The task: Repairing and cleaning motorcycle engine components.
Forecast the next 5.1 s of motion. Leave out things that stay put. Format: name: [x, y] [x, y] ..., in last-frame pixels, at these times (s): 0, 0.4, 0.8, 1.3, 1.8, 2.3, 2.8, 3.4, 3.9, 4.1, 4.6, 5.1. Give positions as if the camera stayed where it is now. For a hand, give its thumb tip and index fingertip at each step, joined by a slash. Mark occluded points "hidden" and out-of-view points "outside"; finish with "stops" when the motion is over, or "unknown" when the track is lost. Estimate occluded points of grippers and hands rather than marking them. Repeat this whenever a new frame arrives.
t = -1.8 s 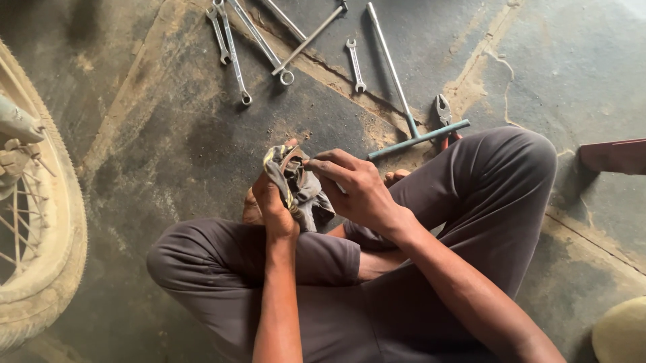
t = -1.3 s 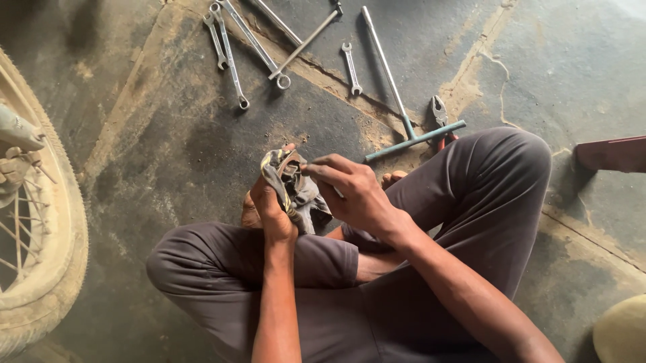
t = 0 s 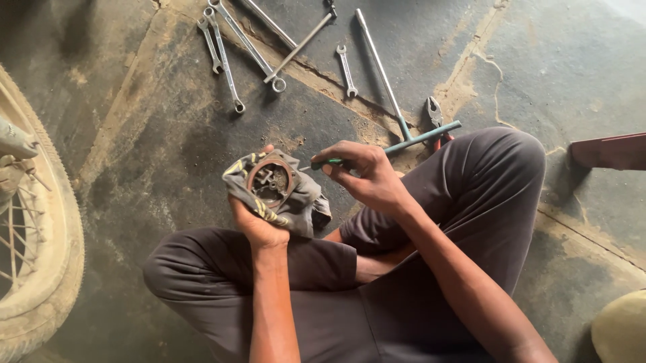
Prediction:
square metal engine part with round housing: [271, 182] [276, 180] [267, 177] [267, 181] [258, 173] [285, 164] [309, 141] [384, 81] [361, 96] [332, 139] [319, 150] [329, 122]
grey rag with yellow print: [285, 202] [286, 203] [286, 196] [288, 196] [278, 191] [275, 187] [270, 189] [314, 166] [330, 185] [328, 187] [309, 176] [317, 148]
small green-handled screwdriver: [325, 163] [329, 155] [324, 152] [334, 137] [339, 148] [312, 156] [351, 129] [429, 97] [407, 95] [365, 120] [347, 131] [355, 122]
left hand: [227, 181]/[254, 154] [231, 179]/[263, 150] [224, 181]/[249, 152] [222, 180]/[250, 151] [219, 188]/[237, 156] [246, 189]/[265, 159] [217, 191]/[255, 139] [323, 202]/[346, 158] [312, 152]/[314, 146] [300, 143]/[303, 136] [285, 118]/[282, 124] [284, 141]/[281, 114]
right hand: [324, 171]/[314, 162] [324, 164]/[317, 150] [332, 158]/[321, 154] [332, 144]/[322, 126] [321, 179]/[320, 160] [297, 190]/[291, 146] [336, 134]/[339, 140] [410, 85]/[412, 99] [393, 91]/[397, 103] [352, 122]/[358, 129] [328, 139]/[337, 147] [336, 132]/[344, 136]

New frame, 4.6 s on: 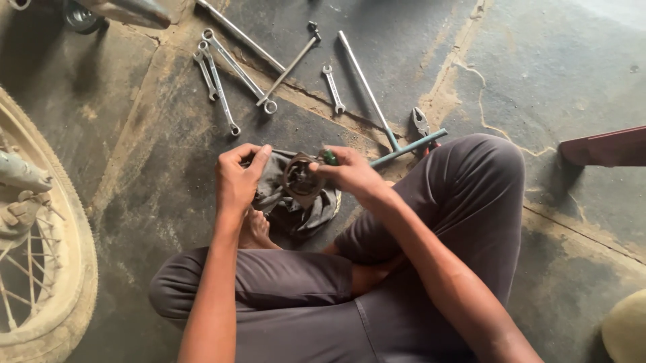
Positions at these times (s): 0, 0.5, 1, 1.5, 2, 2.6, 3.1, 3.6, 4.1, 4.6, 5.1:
square metal engine part with round housing: [303, 177] [307, 151] hidden hidden hidden hidden hidden hidden hidden hidden [304, 169]
grey rag with yellow print: [294, 203] [297, 177] [291, 184] [296, 183] [297, 182] [297, 181] [298, 183] [297, 182] [296, 185] stops
small green-handled screwdriver: [328, 157] [333, 150] [331, 150] [305, 162] [310, 167] [311, 166] [310, 170] [311, 168] [309, 166] [308, 172] [320, 175]
left hand: [268, 149]/[267, 155] [264, 173]/[261, 147] [278, 172]/[275, 171] [296, 173]/[291, 163] [299, 175]/[289, 161] [299, 176]/[292, 166] [300, 176]/[292, 166] [300, 175]/[292, 166] [298, 175]/[291, 166] [299, 175]/[290, 162] [277, 168]/[295, 157]
right hand: [310, 166]/[319, 173] [315, 160]/[323, 164] [326, 159]/[328, 147] [316, 176]/[305, 156] [310, 176]/[308, 167] [315, 174]/[313, 165] [314, 182]/[313, 171] [314, 175]/[314, 166] [312, 175]/[310, 164] [311, 181]/[312, 169] [302, 182]/[316, 185]

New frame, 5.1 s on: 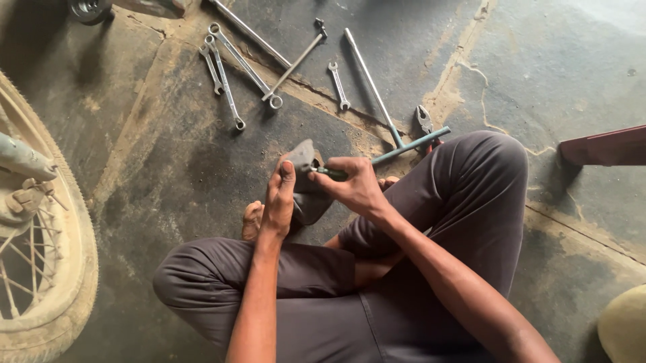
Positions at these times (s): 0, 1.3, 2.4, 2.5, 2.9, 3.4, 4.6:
square metal engine part with round housing: [313, 166] [304, 162] [296, 171] [295, 171] [294, 170] hidden hidden
grey rag with yellow print: [307, 185] [298, 180] [289, 182] [290, 183] [288, 179] [287, 174] [286, 173]
small green-handled screwdriver: [329, 172] [323, 167] [300, 188] [302, 190] [303, 189] [309, 168] [299, 161]
left hand: [287, 164]/[304, 154] [282, 167]/[287, 151] [288, 164]/[290, 163] [286, 165]/[289, 165] [284, 166]/[283, 163] [298, 167]/[287, 152] [292, 167]/[282, 150]
right hand: [311, 179]/[325, 182] [312, 178]/[312, 169] [304, 194]/[317, 196] [304, 193]/[318, 195] [306, 195]/[318, 197] [308, 176]/[321, 176] [307, 168]/[309, 157]

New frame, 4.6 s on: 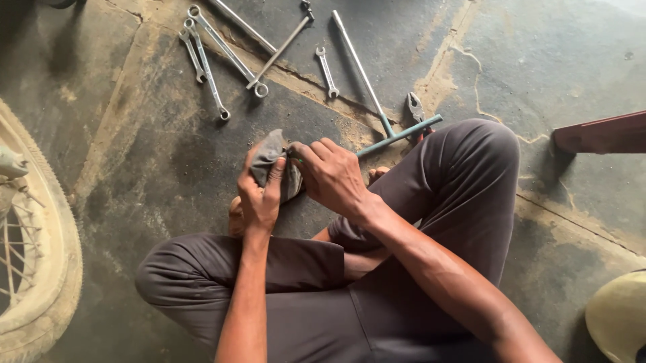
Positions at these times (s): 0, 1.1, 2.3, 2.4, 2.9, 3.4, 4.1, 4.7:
small green-handled screwdriver: [290, 153] [294, 155] [292, 156] [296, 166] [291, 193] [309, 158] hidden hidden
left hand: [282, 159]/[271, 142] [283, 158]/[277, 143] [276, 160]/[271, 147] [274, 159]/[267, 147] [260, 161]/[249, 133] [279, 165]/[254, 137] [276, 162]/[249, 141] [272, 154]/[263, 133]
right hand: [298, 160]/[300, 148] [296, 161]/[296, 149] [294, 162]/[294, 152] [294, 166]/[294, 158] [282, 198]/[280, 184] [302, 162]/[299, 144] [305, 150]/[296, 141] [305, 152]/[302, 147]

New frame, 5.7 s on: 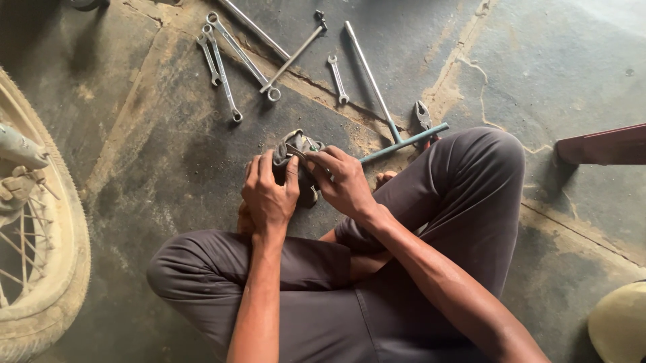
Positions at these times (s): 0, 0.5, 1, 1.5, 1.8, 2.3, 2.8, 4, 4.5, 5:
square metal engine part with round housing: [297, 153] [302, 155] [297, 152] [304, 152] [305, 155] [308, 161] [310, 167] [333, 142] [324, 145] [335, 139]
grey rag with yellow print: [298, 166] [298, 171] [301, 170] [304, 169] [304, 157] [304, 147] [307, 153] [307, 168] [286, 168] [306, 157]
small green-handled screwdriver: [325, 169] [326, 161] [319, 165] [324, 160] [325, 147] [329, 136] [333, 133] [359, 137] [348, 119] [353, 122]
left hand: [293, 158]/[273, 149] [294, 167]/[277, 144] [292, 162]/[286, 163] [298, 160]/[290, 162] [303, 164]/[298, 157] [318, 186]/[300, 152] [325, 179]/[304, 154] [289, 166]/[277, 156] [258, 171]/[252, 152] [339, 184]/[323, 155]
right hand: [309, 166]/[306, 153] [315, 159]/[313, 150] [307, 164]/[306, 154] [313, 157]/[313, 151] [319, 156]/[318, 147] [324, 154]/[323, 143] [325, 151]/[326, 147] [345, 131]/[349, 136] [349, 125]/[346, 133] [355, 125]/[355, 136]

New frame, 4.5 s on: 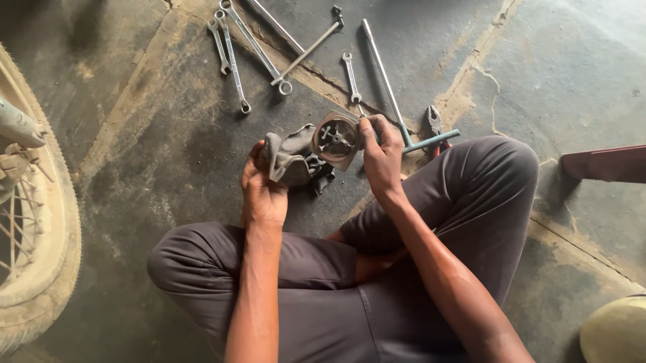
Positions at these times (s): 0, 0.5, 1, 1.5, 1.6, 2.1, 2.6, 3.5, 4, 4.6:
square metal engine part with round housing: [336, 140] [347, 134] [345, 135] [343, 136] [341, 137] [332, 145] [327, 152] [335, 161] [333, 155] [332, 164]
grey rag with yellow print: [295, 160] [318, 151] [333, 142] [304, 153] [287, 156] [302, 162] [311, 165] [316, 174] [299, 164] [311, 165]
small green-handled screwdriver: [363, 115] [366, 119] [373, 126] [375, 125] [371, 119] [356, 120] [349, 124] [343, 129] [348, 120] [342, 127]
left hand: [267, 162]/[261, 142] [349, 180]/[336, 150] [329, 169]/[325, 140] [286, 162]/[275, 141] [261, 162]/[259, 150] [302, 165]/[296, 139] [307, 163]/[310, 142] [317, 160]/[309, 160] [300, 156]/[302, 156] [309, 150]/[309, 156]
right hand: [363, 121]/[360, 130] [368, 122]/[367, 133] [370, 119]/[370, 132] [369, 118]/[372, 129] [369, 118]/[370, 129] [357, 124]/[357, 136] [349, 130]/[352, 139] [348, 135]/[354, 143] [351, 129]/[352, 137] [347, 135]/[347, 140]

